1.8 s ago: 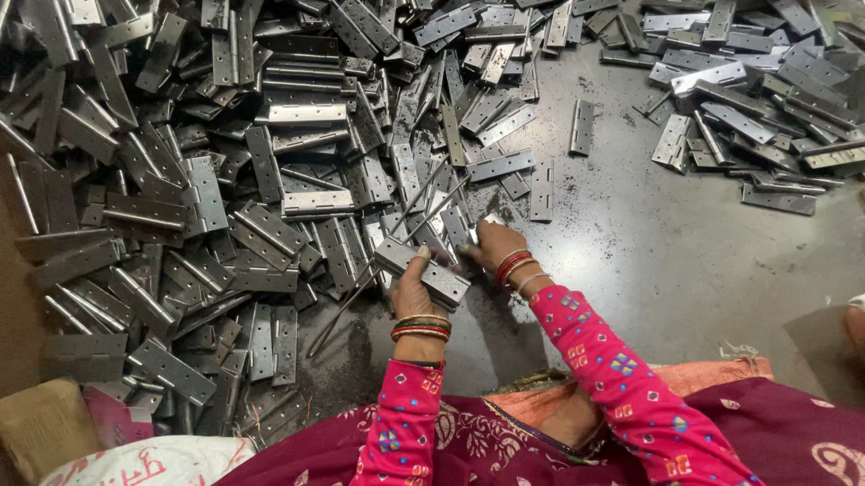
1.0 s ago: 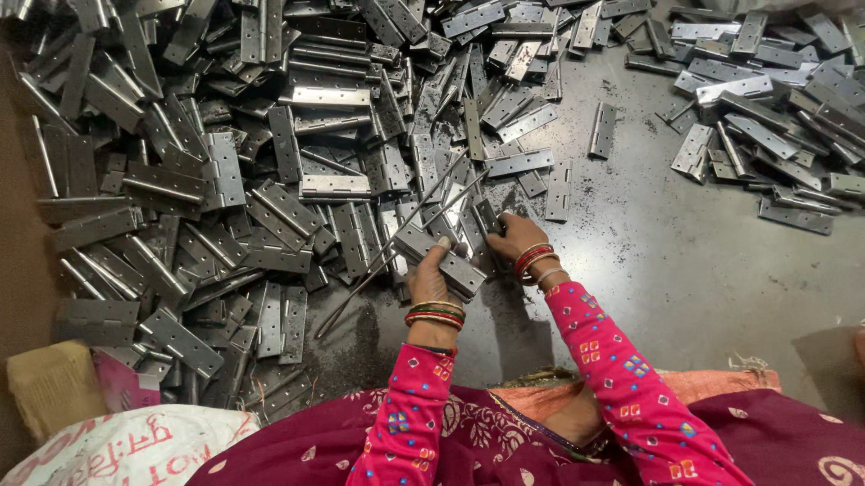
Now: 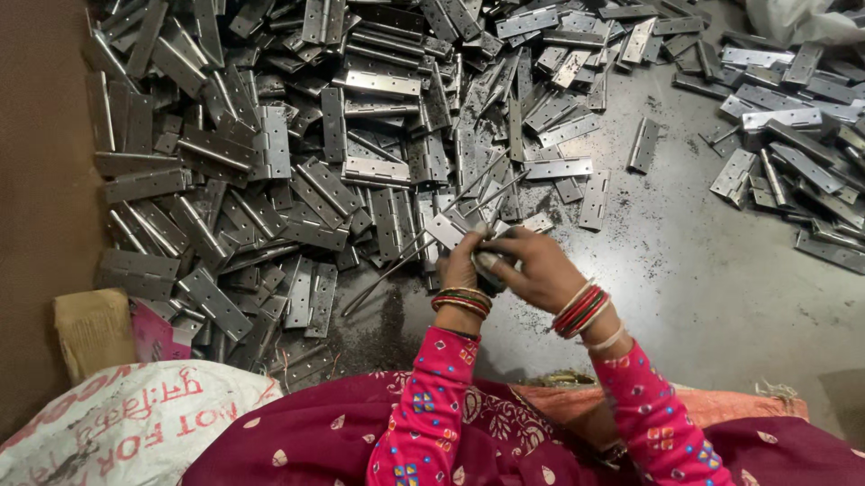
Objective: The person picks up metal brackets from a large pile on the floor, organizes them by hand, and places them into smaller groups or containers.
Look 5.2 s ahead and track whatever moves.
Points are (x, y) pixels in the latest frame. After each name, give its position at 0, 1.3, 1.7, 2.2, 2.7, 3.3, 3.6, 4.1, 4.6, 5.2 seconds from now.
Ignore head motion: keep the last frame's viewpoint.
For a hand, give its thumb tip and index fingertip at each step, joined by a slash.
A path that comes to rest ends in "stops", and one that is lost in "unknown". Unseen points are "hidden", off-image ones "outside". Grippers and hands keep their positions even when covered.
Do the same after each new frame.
stack of steel hinges: (464, 248) (450, 237) (455, 238) (458, 236) (468, 226) (460, 234) (464, 237) (462, 240) (460, 245) (467, 246)
steel hinge: hidden (494, 228) (515, 238) (534, 221) (515, 216) hidden hidden hidden hidden hidden
steel hinge: hidden hidden hidden hidden hidden (510, 235) (516, 233) (520, 237) (534, 240) (528, 229)
left hand: (481, 223)/(489, 229) (457, 216)/(449, 216) (458, 215)/(455, 211) (453, 211)/(462, 212) (479, 205)/(475, 210) (462, 203)/(463, 205) (465, 209)/(463, 211) (465, 212)/(465, 216) (467, 216)/(467, 220) (474, 221)/(473, 220)
right hand: (491, 259)/(492, 240) (494, 257)/(515, 238) (513, 239)/(519, 230) (541, 225)/(547, 207) (533, 196)/(527, 194) (511, 239)/(527, 231) (526, 239)/(538, 218) (513, 243)/(524, 242) (536, 232)/(536, 229) (544, 232)/(557, 214)

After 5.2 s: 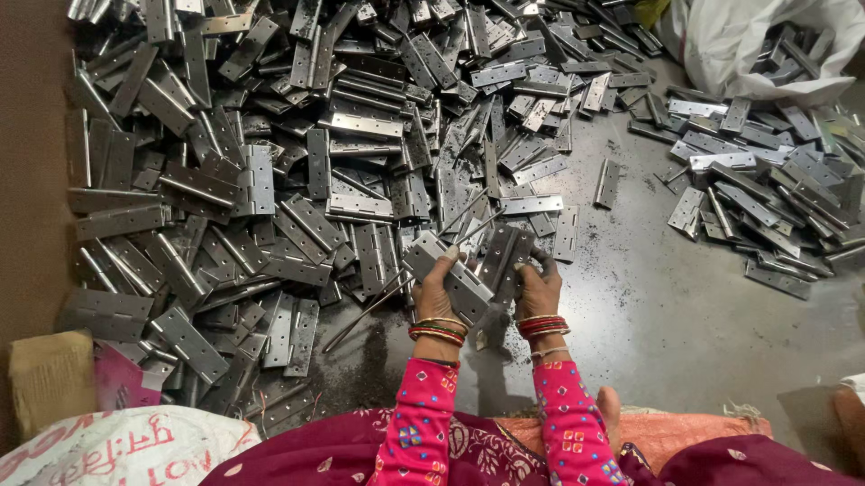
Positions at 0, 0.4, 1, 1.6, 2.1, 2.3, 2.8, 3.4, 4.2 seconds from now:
stack of steel hinges: (447, 277) (446, 273) (470, 275) (454, 275) (704, 190) (740, 169) hidden hidden hidden
steel hinge: (565, 234) (565, 234) (565, 234) (565, 234) (565, 234) (565, 234) (562, 232) (582, 248) (512, 250)
left hand: (453, 251)/(452, 251) (451, 247)/(454, 250) (461, 243)/(479, 255) (467, 273)/(466, 265) (472, 297)/(462, 281) (477, 304)/(464, 285) (501, 311)/(481, 284) (512, 307)/(491, 282) (460, 262)/(479, 262)
right hand: (519, 261)/(530, 244) (508, 262)/(516, 242) (512, 241)/(509, 235) (454, 316)/(446, 302) (714, 172)/(706, 180) (707, 166)/(755, 162) (535, 246)/(566, 241) (575, 267)/(578, 266) (522, 285)/(509, 267)

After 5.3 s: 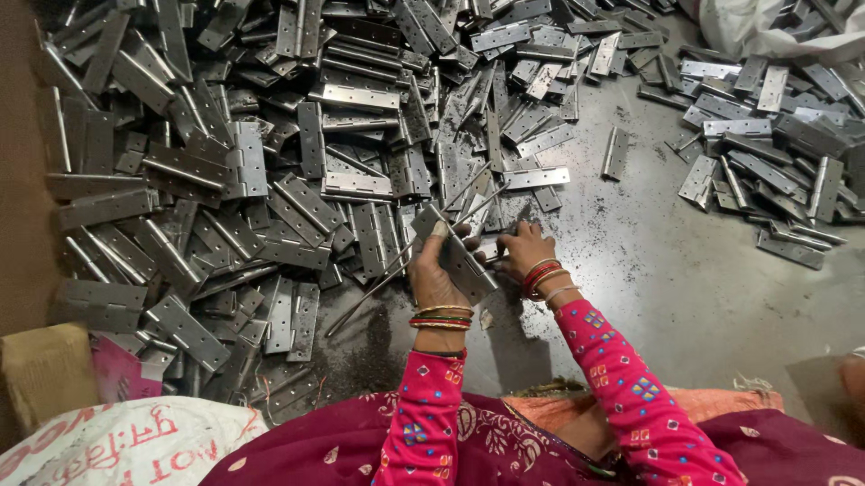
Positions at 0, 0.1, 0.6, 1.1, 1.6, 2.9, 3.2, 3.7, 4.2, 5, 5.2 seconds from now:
steel hinge: (454, 254) (456, 255) (440, 262) (431, 272) (459, 288) hidden hidden hidden hidden hidden hidden
steel hinge: (495, 257) (496, 257) (474, 252) (513, 229) (519, 228) (503, 223) (485, 228) (476, 230) hidden hidden hidden
left hand: (439, 225)/(455, 224) (438, 228)/(450, 225) (420, 236)/(428, 225) (427, 244)/(427, 236) (453, 254)/(452, 254) unknown
right hand: (499, 268)/(497, 243) (495, 263)/(494, 235) (477, 259)/(478, 252) (496, 235)/(504, 235) (487, 230)/(494, 235) (474, 236)/(476, 225) (455, 244)/(456, 220) (447, 229)/(454, 225) (424, 248)/(453, 219) (521, 241)/(535, 240) (504, 213)/(521, 200)

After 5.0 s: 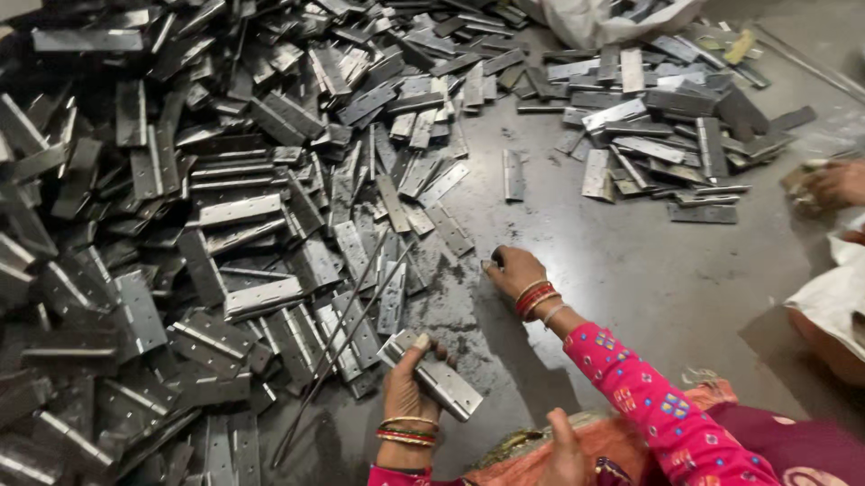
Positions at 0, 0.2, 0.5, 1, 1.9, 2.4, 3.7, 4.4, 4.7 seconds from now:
steel hinge: (450, 228) (444, 221) (448, 227) (487, 249) (409, 357) hidden hidden hidden hidden
steel hinge: (514, 174) (514, 174) (514, 174) (514, 174) (514, 174) (514, 174) (483, 201) (473, 229) (474, 255)
stack of steel hinges: (432, 374) (440, 376) (447, 378) (443, 364) (391, 385) (408, 399) (397, 442) (423, 437) (431, 414)
left hand: (421, 342)/(422, 341) (428, 343)/(432, 340) (432, 348)/(437, 344) (421, 335)/(431, 332) (365, 346)/(381, 344) (400, 371)/(409, 369) (440, 409)/(448, 414) (433, 415)/(444, 421) (424, 386)/(430, 385)
right hand: (480, 266)/(493, 260) (455, 244)/(468, 226) (468, 249)/(480, 240) (502, 266)/(505, 256) (377, 363)/(391, 356) (515, 190)/(529, 191) (499, 238)/(506, 233) (499, 264)/(502, 260) (496, 284)/(502, 281)

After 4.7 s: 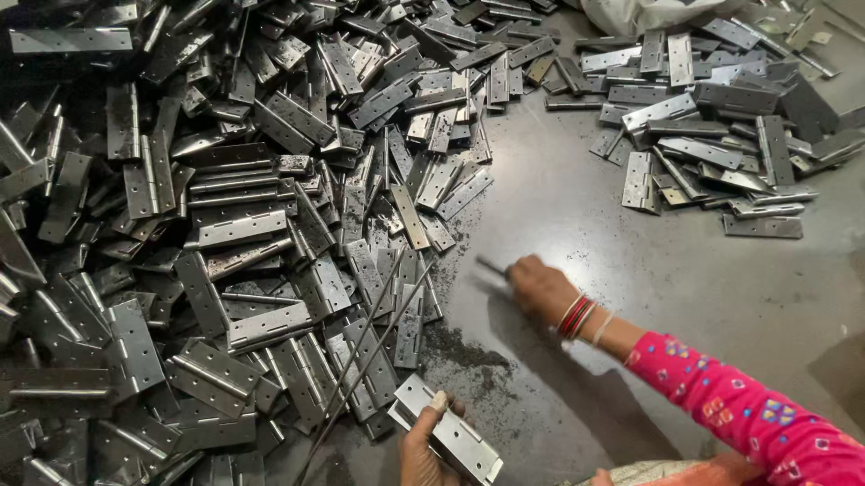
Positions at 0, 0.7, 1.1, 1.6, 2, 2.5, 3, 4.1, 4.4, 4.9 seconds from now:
steel hinge: (497, 271) (460, 327) (684, 247) (479, 333) (563, 402) (484, 298) (463, 340) (559, 300) (549, 300) (544, 315)
stack of steel hinges: (447, 429) (434, 407) (436, 394) (420, 363) (394, 352) (395, 354) (407, 350) (435, 353) stops
left hand: (440, 400)/(446, 398) (426, 379)/(427, 374) (427, 364)/(434, 359) (411, 338)/(416, 334) (375, 327)/(377, 319) (377, 330)/(378, 324) (388, 323)/(391, 318) (426, 325)/(426, 322) (427, 331)/(424, 327) (432, 328)/(433, 322)
right hand: (515, 289)/(521, 286) (480, 327)/(482, 323) (671, 251)/(681, 252) (487, 324)/(491, 312) (603, 366)/(582, 362) (517, 279)/(515, 275) (500, 312)/(500, 296) (562, 258)/(558, 255) (555, 270)/(552, 251) (540, 281)/(551, 252)

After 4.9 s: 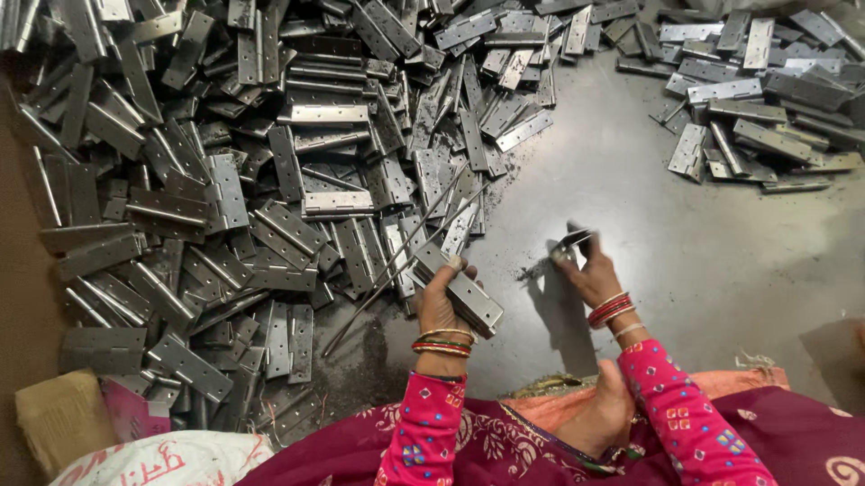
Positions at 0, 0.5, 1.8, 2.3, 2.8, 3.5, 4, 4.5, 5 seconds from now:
steel hinge: (570, 248) (594, 227) hidden hidden hidden hidden hidden hidden hidden
stack of steel hinges: (457, 288) (460, 290) (650, 147) hidden hidden hidden hidden hidden hidden
long thin metal tongs: (406, 259) (406, 259) (406, 259) (406, 259) (409, 261) (417, 273) (446, 207) (435, 130) (435, 162)
left hand: (455, 261)/(456, 258) (460, 262)/(461, 262) (460, 272)/(459, 263) (423, 269)/(395, 251) (397, 258)/(388, 245) (421, 242)/(408, 233) (480, 210)/(471, 196) (473, 200)/(453, 187) (445, 206)/(436, 194)
right hand: (561, 244)/(577, 220) (574, 234)/(586, 228) (656, 151)/(634, 153) (537, 271)/(536, 261) (554, 292)/(562, 274) (547, 271)/(551, 262) (474, 288)/(478, 258) (477, 155)/(482, 118) (487, 208)/(489, 176)

